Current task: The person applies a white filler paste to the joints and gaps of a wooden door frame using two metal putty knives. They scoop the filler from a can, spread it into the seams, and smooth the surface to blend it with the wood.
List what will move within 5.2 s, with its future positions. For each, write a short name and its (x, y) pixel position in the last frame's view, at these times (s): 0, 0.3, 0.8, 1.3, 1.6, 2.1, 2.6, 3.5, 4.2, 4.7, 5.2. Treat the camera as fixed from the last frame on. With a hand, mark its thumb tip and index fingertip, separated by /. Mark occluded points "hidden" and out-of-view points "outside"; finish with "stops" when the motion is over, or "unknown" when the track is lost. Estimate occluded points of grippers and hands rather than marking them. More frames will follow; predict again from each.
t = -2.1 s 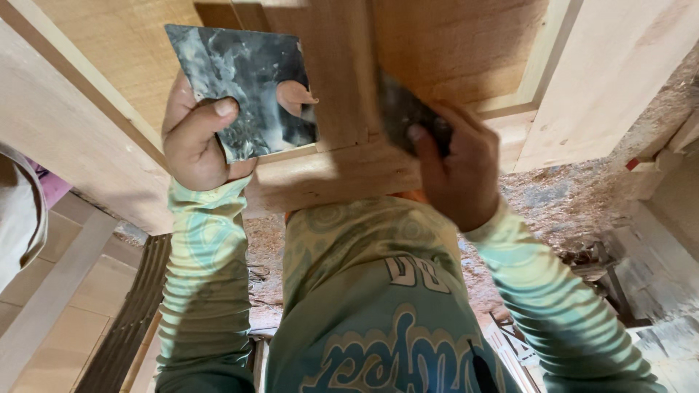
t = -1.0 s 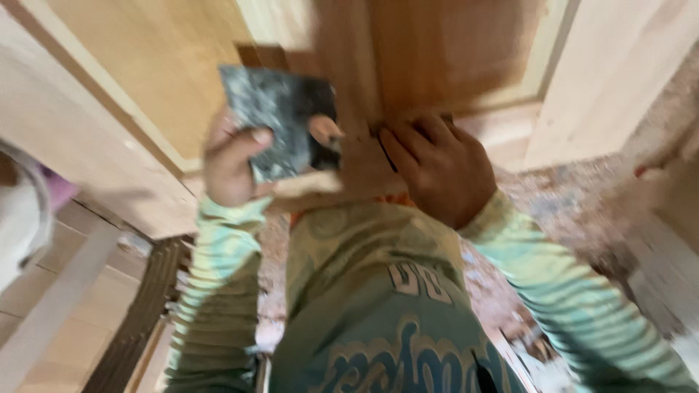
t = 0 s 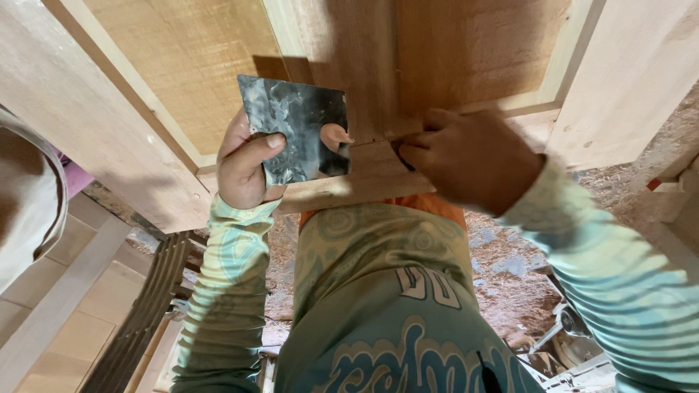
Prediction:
metal putty knife with a blob of filler: (298, 128) (302, 123) (313, 125) (374, 139) (354, 133) (273, 149) (264, 162) (295, 158) (377, 151) (443, 149) (487, 177)
plain metal putty knife: (421, 151) (424, 135) (439, 169) (436, 176) (427, 199) (388, 172) (372, 185) (397, 191) (486, 226) (479, 225) (548, 147)
left hand: (277, 138)/(288, 103) (282, 136)/(291, 89) (295, 138)/(301, 88) (357, 148)/(373, 117) (316, 128)/(319, 114) (254, 160)/(255, 113) (245, 171)/(249, 125) (280, 171)/(288, 133) (372, 159)/(377, 131) (421, 157)/(435, 147) (470, 192)/(481, 162)
right hand: (425, 160)/(409, 146) (411, 148)/(404, 131) (429, 170)/(401, 166) (440, 224)/(417, 194) (427, 238)/(405, 213) (374, 201)/(363, 170) (362, 203)/(347, 175) (414, 207)/(402, 184) (487, 245)/(492, 224) (488, 238)/(496, 213) (547, 177)/(535, 170)

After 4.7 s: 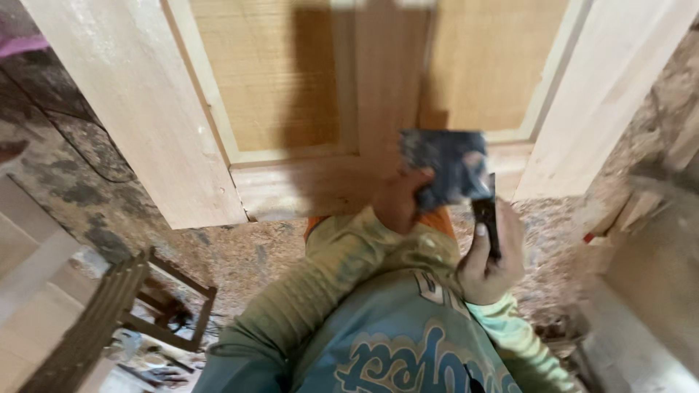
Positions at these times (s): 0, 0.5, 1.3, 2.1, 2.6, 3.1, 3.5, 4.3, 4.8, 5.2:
metal putty knife with a blob of filler: (447, 167) (487, 186) (331, 180) (313, 177) (315, 170) (285, 190) (282, 203) (280, 205) stops
plain metal putty knife: (486, 216) (529, 168) (449, 121) (382, 170) (367, 175) (362, 145) (352, 145) (356, 136) (370, 133) (348, 143)
left hand: (429, 172)/(439, 165) (472, 198)/(481, 175) (330, 196)/(328, 171) (316, 193)/(307, 165) (318, 186)/(313, 164) (294, 204)/(277, 183) (282, 214)/(268, 196) (280, 218)/(265, 199) stops
right hand: (493, 227)/(501, 206) (529, 190)/(519, 187) (452, 113)/(442, 106) (392, 153)/(379, 159) (388, 166)/(361, 188) (378, 124)/(352, 149) (361, 134)/(349, 146) (361, 132)/(353, 135) (374, 143)/(379, 137) (345, 139)/(351, 138)

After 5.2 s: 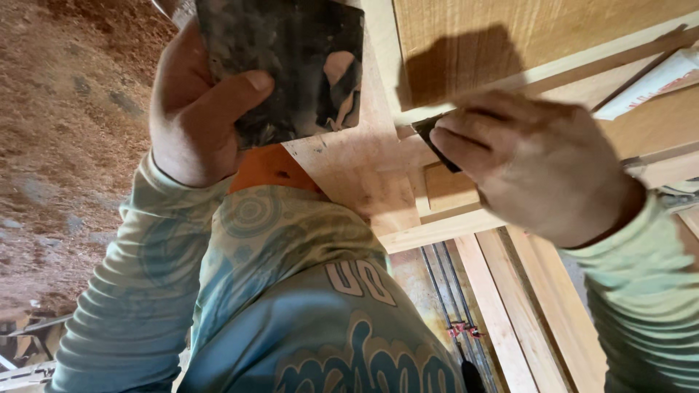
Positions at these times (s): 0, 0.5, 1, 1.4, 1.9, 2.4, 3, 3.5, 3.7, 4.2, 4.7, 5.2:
metal putty knife with a blob of filler: (284, 66) (300, 80) (307, 78) (325, 105) (397, 189) (422, 238) (370, 226) (355, 213) (341, 196) (363, 167) (390, 154) (449, 210)
plain metal putty knife: (450, 138) (439, 135) (456, 149) (435, 189) (439, 249) (425, 271) (387, 284) (370, 275) (362, 263) (387, 244) (382, 232) hidden
left hand: (256, 80)/(274, 12) (272, 97)/(292, 30) (276, 97)/(298, 41) (302, 126)/(323, 79) (379, 202)/(405, 162) (416, 240)/(438, 217) (365, 227)/(387, 209) (350, 213)/(367, 199) (336, 193)/(353, 177) (355, 167)/(361, 159) (374, 156)/(382, 148) (429, 219)/(443, 204)
right hand: (464, 138)/(455, 137) (424, 158)/(435, 146) (468, 170)/(447, 149) (443, 211)/(420, 187) (437, 260)/(453, 247) (423, 279)/(434, 265) (386, 291)/(397, 277) (371, 282)/(378, 266) (362, 271)/(368, 254) (387, 251)/(389, 236) (384, 242)/(384, 224) (395, 255)/(386, 253)

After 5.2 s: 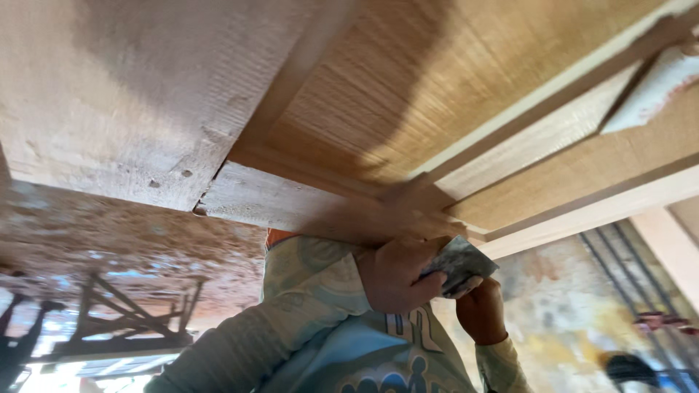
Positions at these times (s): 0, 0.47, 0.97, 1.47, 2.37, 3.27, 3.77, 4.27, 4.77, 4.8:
metal putty knife with a blob of filler: (459, 265) (455, 252) (458, 259) (397, 264) (209, 328) outside outside outside outside outside
plain metal putty knife: hidden hidden hidden (398, 282) (272, 295) (54, 355) (34, 345) (90, 315) (165, 292) (169, 291)
left hand: (437, 278)/(454, 259) (435, 270)/(451, 234) (437, 268)/(452, 248) (382, 272)/(396, 255) (187, 328)/(214, 322) outside outside outside outside outside
right hand: (463, 281)/(453, 280) (472, 279)/(467, 277) (447, 275)/(443, 270) (394, 281)/(397, 268) (267, 304)/(282, 293) (57, 363)/(70, 352) (38, 353)/(45, 340) (111, 316)/(125, 301) (397, 295)/(406, 287) (387, 288)/(396, 280)

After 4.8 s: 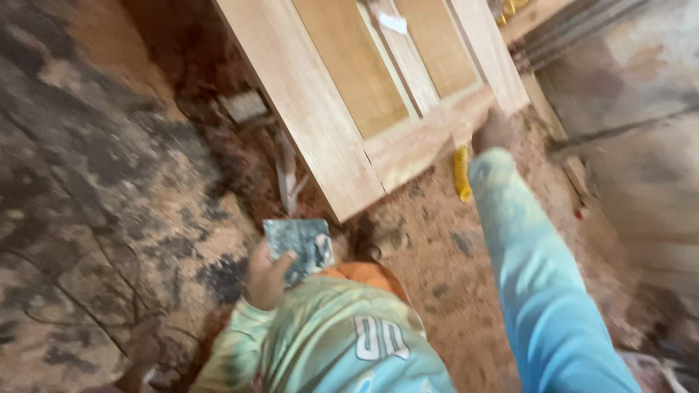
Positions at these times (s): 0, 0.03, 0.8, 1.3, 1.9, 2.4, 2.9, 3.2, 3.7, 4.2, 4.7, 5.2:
metal putty knife with a blob of filler: (298, 248) (302, 247) (348, 197) (392, 170) (347, 135) (321, 152) (311, 158) (319, 168) (389, 183) (462, 173) (487, 118) (448, 91)
plain metal putty knife: (440, 248) (442, 248) (466, 243) (455, 250) (426, 296) (416, 287) (401, 279) (419, 264) (452, 250) (517, 215) (538, 112) (506, 85)
left hand: (291, 251)/(295, 237) (293, 250)/(297, 235) (340, 199)/(347, 186) (385, 171)/(389, 157) (340, 136)/(350, 128) (313, 154)/(325, 144) (305, 163)/(314, 156) (312, 170)/(320, 164) (385, 184)/(388, 176) (460, 174)/(459, 171) (482, 121)/(478, 103) (446, 92)/(439, 83)
right hand: (480, 109)/(480, 106) (477, 116)/(477, 113) (464, 241)/(466, 235) (454, 243)/(455, 249) (424, 286)/(429, 295) (415, 282)/(418, 288) (400, 274)/(400, 277) (418, 260)/(418, 262) (452, 240)/(451, 247) (517, 211)/(515, 208) (544, 119)/(531, 108) (513, 85)/(506, 79)

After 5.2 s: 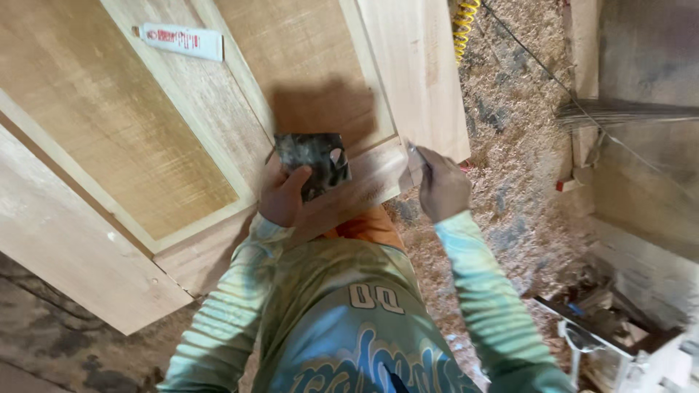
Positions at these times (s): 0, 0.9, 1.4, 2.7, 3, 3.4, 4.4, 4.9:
metal putty knife with a blob of filler: (313, 163) (324, 180) (344, 165) (232, 249) (181, 280) (180, 282) (157, 301) (154, 303)
plain metal putty knife: (415, 159) (391, 168) (396, 176) (302, 190) (224, 240) (214, 267) (163, 245) (153, 252)
left hand: (306, 168)/(304, 143) (316, 186)/(309, 163) (338, 176)/(332, 156) (230, 266)/(222, 244) (180, 295)/(172, 271) (178, 297)/(172, 280) (159, 313)/(149, 301) (155, 315)/(145, 303)
right hand: (423, 163)/(419, 147) (406, 169)/(393, 151) (401, 183)/(389, 163) (292, 181)/(288, 173) (213, 233)/(212, 228) (208, 263)/(208, 256) (177, 245)/(173, 244) (170, 247)/(153, 247)

